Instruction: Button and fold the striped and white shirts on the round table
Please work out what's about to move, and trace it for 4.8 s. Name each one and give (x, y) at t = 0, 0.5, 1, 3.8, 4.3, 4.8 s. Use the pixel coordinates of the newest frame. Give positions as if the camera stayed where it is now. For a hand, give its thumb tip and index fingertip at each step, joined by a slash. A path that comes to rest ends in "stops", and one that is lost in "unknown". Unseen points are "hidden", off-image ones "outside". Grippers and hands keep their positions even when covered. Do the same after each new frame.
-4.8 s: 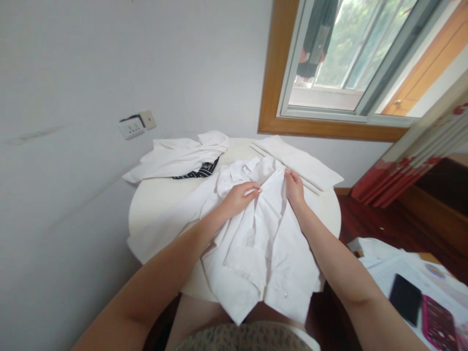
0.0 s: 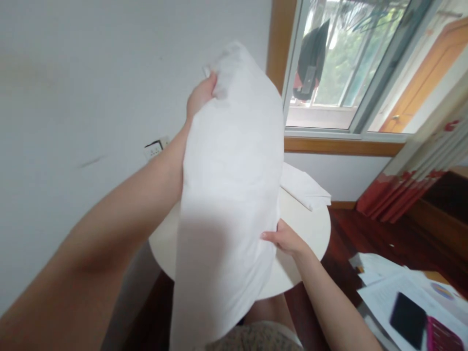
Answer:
white button-up shirt: (228, 195) (255, 228) (249, 220) (240, 240) (222, 259) (238, 262)
right hand: (265, 233)/(255, 214) (283, 212)/(280, 205) (271, 201)/(272, 200) unknown

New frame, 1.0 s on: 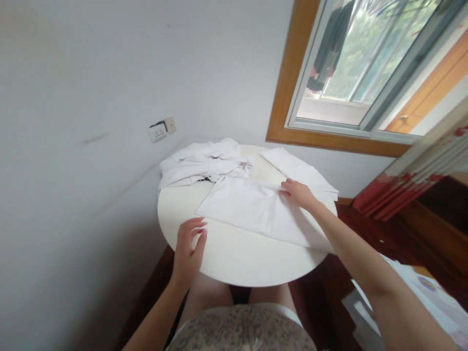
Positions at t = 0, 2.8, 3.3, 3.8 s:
white button-up shirt: (260, 210) (297, 231) (233, 246) (250, 249)

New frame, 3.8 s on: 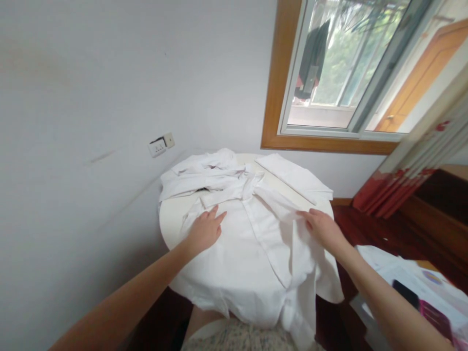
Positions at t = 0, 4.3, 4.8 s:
white button-up shirt: (250, 252) (250, 241) (250, 241)

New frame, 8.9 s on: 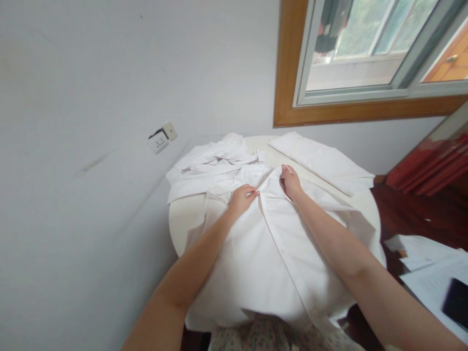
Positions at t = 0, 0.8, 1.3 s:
right hand: (284, 166)/(282, 169) (286, 166)/(285, 168) (271, 180)/(268, 170)

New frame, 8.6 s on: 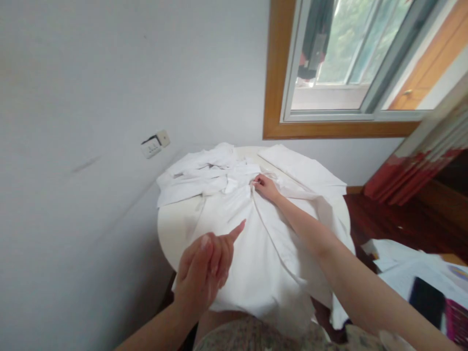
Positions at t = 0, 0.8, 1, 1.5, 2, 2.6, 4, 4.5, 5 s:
left hand: (205, 235)/(208, 269) (220, 216)/(213, 248) (231, 199)/(227, 220) (248, 204)/(250, 200) (249, 203)/(255, 202) (250, 204)/(252, 203) (245, 207)/(246, 206) (257, 237)/(260, 233) (260, 235)/(259, 232)
right hand: (253, 184)/(254, 184) (255, 203)/(251, 203) (255, 199)/(252, 201) (256, 204)/(254, 204) (258, 198)/(257, 200) (255, 202)/(255, 203) (257, 190)/(257, 197) unknown

